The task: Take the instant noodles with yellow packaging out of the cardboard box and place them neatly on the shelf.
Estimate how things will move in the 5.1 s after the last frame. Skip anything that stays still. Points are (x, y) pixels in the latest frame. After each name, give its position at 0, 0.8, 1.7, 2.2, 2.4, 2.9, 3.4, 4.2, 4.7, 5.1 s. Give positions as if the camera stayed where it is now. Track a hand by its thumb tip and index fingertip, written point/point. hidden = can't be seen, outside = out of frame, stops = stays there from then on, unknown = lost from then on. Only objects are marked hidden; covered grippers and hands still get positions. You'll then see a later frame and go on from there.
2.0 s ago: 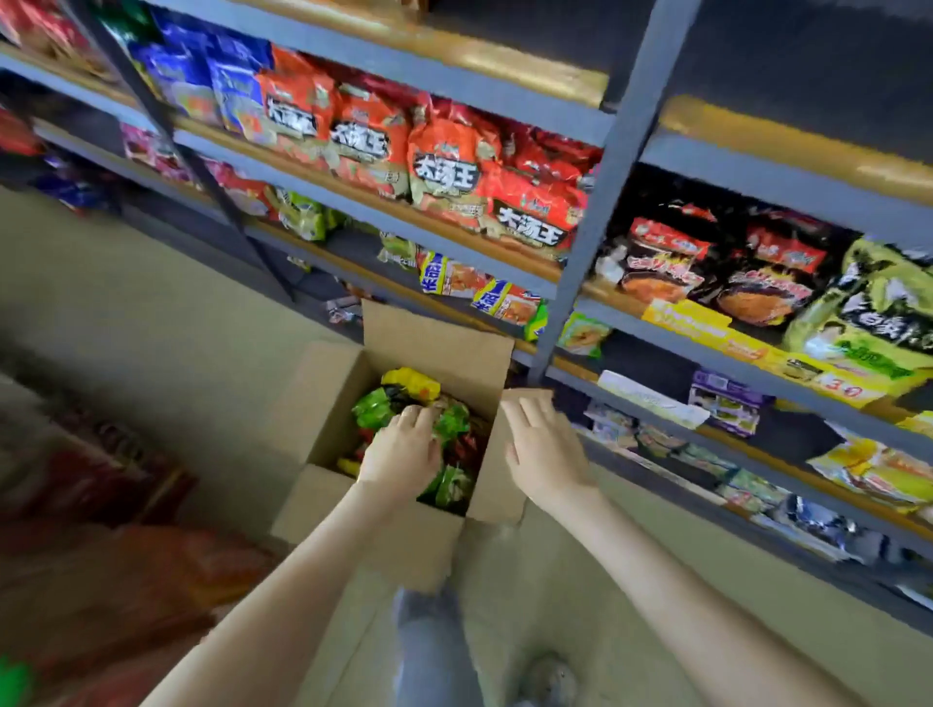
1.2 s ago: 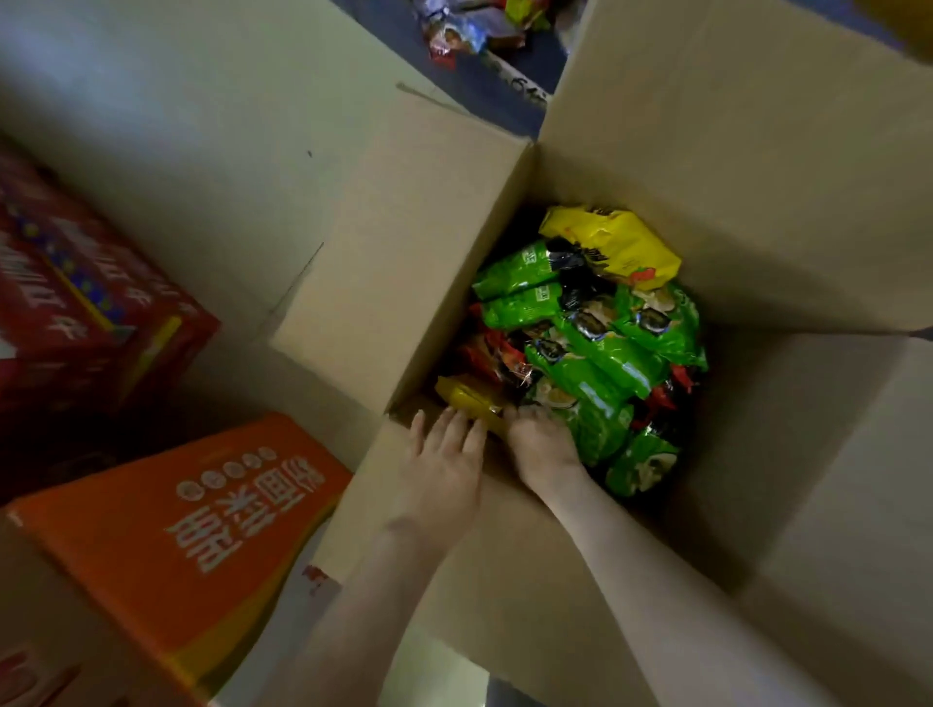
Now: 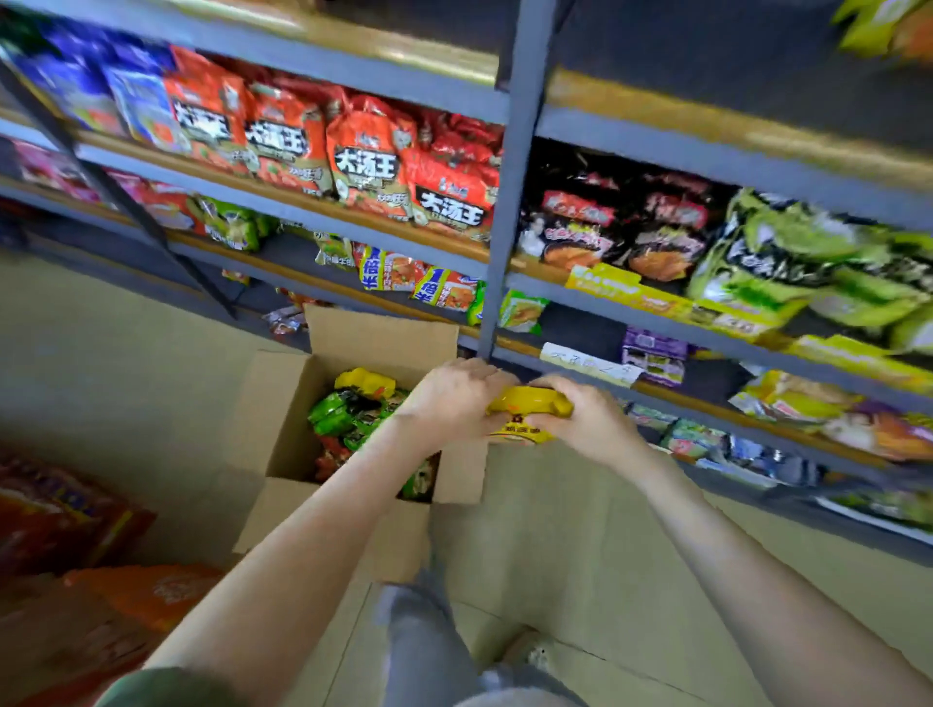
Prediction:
yellow instant noodle packet: (525, 413) outside outside outside outside outside outside stops
left hand: (503, 422)/(511, 386) outside (893, 73)/outside (897, 64)/outside (911, 58)/outside outside (854, 87)/(868, 10) (355, 426)/(349, 401) (320, 395)/(318, 372) (333, 417)/(328, 388)
right hand: (525, 419)/(524, 387) outside (923, 97)/outside outside outside (909, 57)/outside (872, 100)/(916, 16) (426, 400)/(422, 369) (353, 392)/(345, 360) (353, 388)/(350, 368)

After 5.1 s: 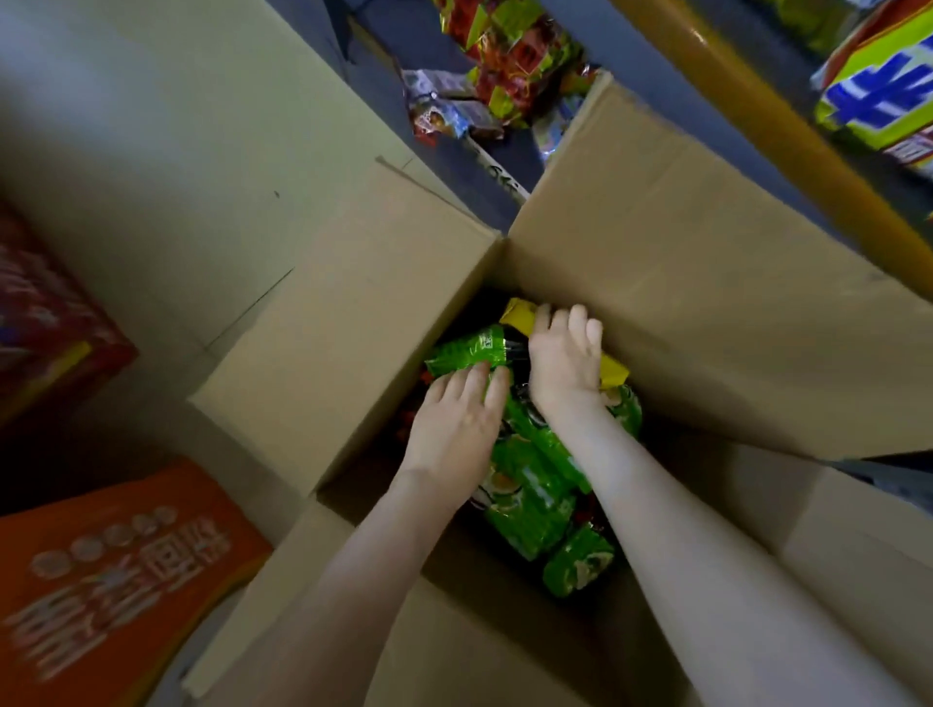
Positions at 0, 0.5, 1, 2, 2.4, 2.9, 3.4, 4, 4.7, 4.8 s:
yellow instant noodle packet: (561, 343) (706, 488) hidden hidden hidden hidden hidden hidden hidden hidden
left hand: (488, 417)/(503, 346) (713, 523)/(690, 440) unknown
right hand: (540, 347)/(550, 298) (789, 535)/(789, 460) unknown

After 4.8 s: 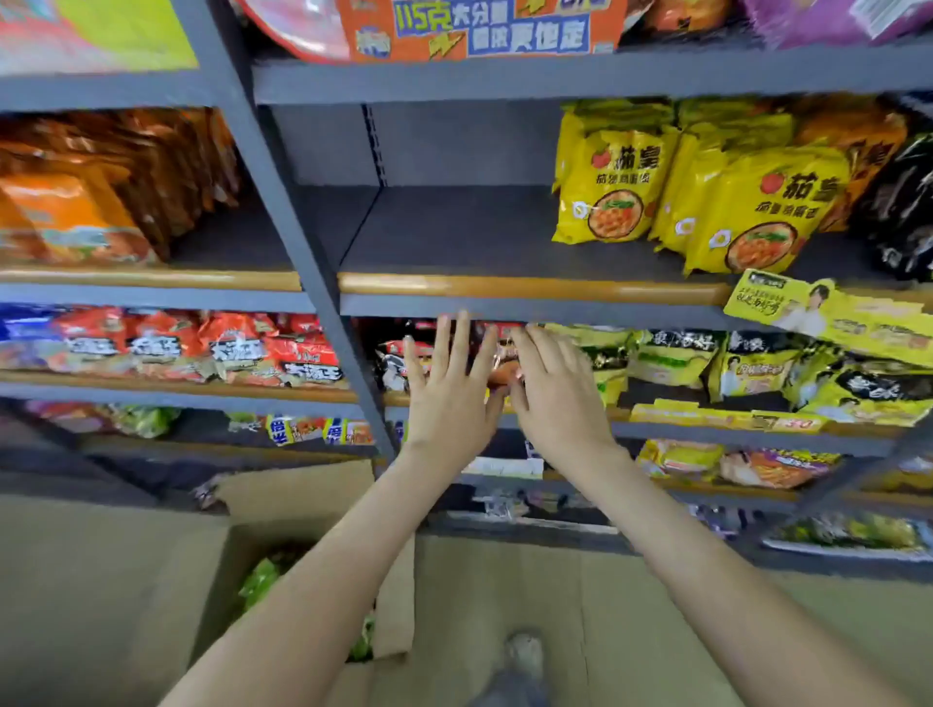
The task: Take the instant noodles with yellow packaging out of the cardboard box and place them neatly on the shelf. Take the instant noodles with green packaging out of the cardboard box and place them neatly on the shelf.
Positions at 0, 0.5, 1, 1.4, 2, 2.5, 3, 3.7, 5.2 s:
green instant noodle packet: hidden hidden (341, 556) (341, 556) (336, 560) (346, 563) (263, 573) (221, 542) (490, 262)
left hand: (498, 386)/(482, 341) (295, 645)/(288, 603) (210, 613)/(207, 583) (288, 608)/(279, 577) (295, 595)/(296, 591) (309, 589)/(317, 594) (266, 568)/(270, 575) (218, 543)/(238, 529) (418, 301)/(477, 244)
right hand: (515, 386)/(520, 335) (369, 577)/(367, 531) (290, 606)/(287, 566) (326, 582)/(323, 550) (331, 576)/(317, 548) (350, 596)/(343, 574) (258, 592)/(270, 549) (244, 597)/(196, 487) (479, 258)/(526, 174)

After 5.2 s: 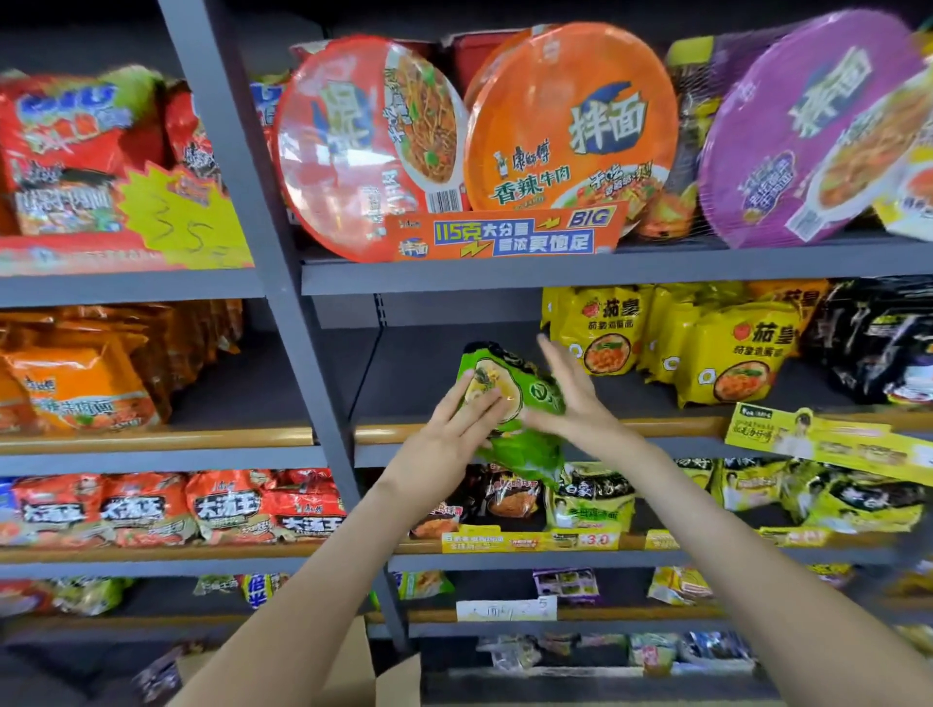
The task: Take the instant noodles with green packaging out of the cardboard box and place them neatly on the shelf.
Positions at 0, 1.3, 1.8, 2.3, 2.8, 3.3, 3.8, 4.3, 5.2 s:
green instant noodle packet: (513, 411) (497, 352) (490, 333) (495, 306) (505, 301) (504, 295) (505, 306) stops
left hand: (443, 450)/(502, 396) (484, 342)/(488, 305) (491, 358)/(485, 296) (490, 331)/(497, 288) (459, 307)/(482, 279) (477, 327)/(489, 290) (483, 380)/(466, 337) (369, 629)/(338, 573) outside
right hand: (507, 412)/(539, 332) (532, 342)/(508, 295) (487, 367)/(493, 281) (497, 323)/(501, 263) (491, 317)/(499, 269) (503, 325)/(501, 278) (487, 380)/(507, 325) (372, 617)/(372, 539) outside

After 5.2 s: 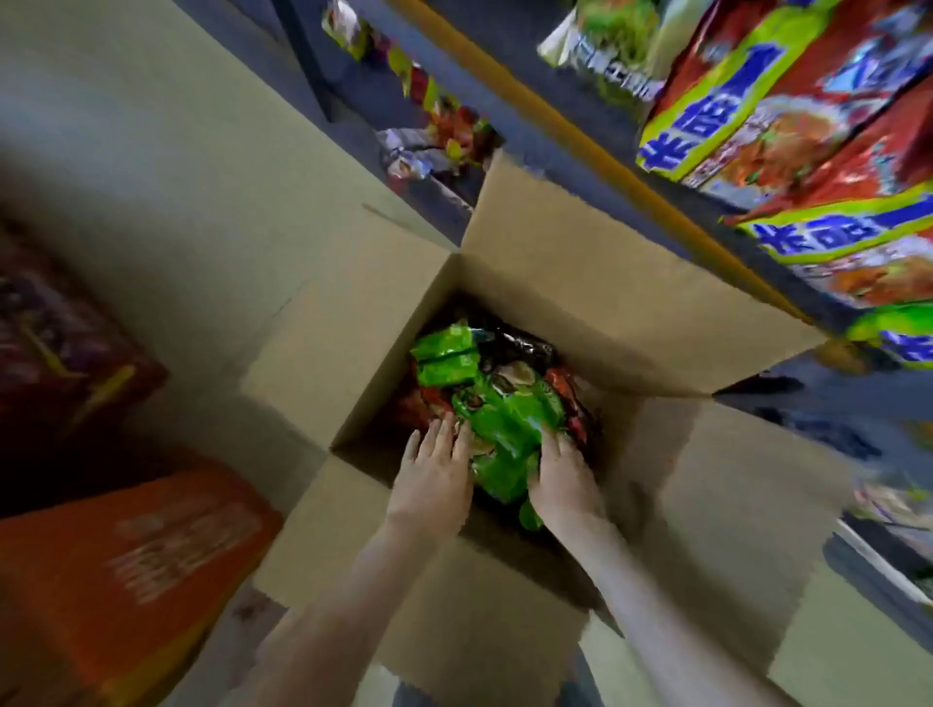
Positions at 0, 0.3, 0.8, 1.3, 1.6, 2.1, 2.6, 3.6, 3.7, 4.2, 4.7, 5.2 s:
green instant noodle packet: (525, 401) (509, 397) (506, 427) (805, 665) hidden hidden hidden hidden hidden hidden hidden hidden
left hand: (470, 461)/(464, 406) (473, 443)/(471, 399) (509, 438)/(530, 384) (709, 669)/(692, 580) unknown
right hand: (533, 464)/(546, 416) (505, 423)/(531, 374) (532, 490)/(536, 423) (776, 689)/(821, 494) unknown

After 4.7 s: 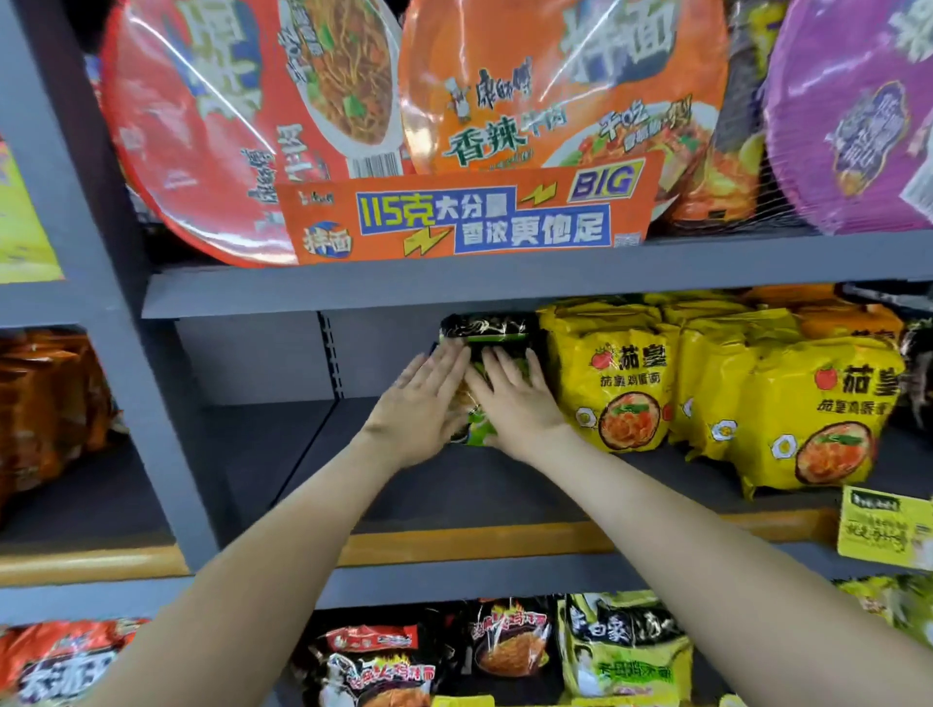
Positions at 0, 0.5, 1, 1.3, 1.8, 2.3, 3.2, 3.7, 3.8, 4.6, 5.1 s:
green instant noodle packet: (485, 396) (486, 366) (481, 372) stops
green instant noodle packet: hidden hidden hidden hidden hidden outside outside outside outside outside (486, 627)
left hand: (466, 405)/(458, 349) (462, 399)/(461, 350) (467, 430)/(458, 369) (444, 473)/(428, 441) outside outside outside outside outside outside (405, 638)/(449, 518)
right hand: (485, 428)/(466, 348) (490, 410)/(483, 335) (482, 431)/(493, 363) (472, 485)/(473, 445) outside outside outside outside outside outside/(499, 656) (513, 662)/(487, 549)

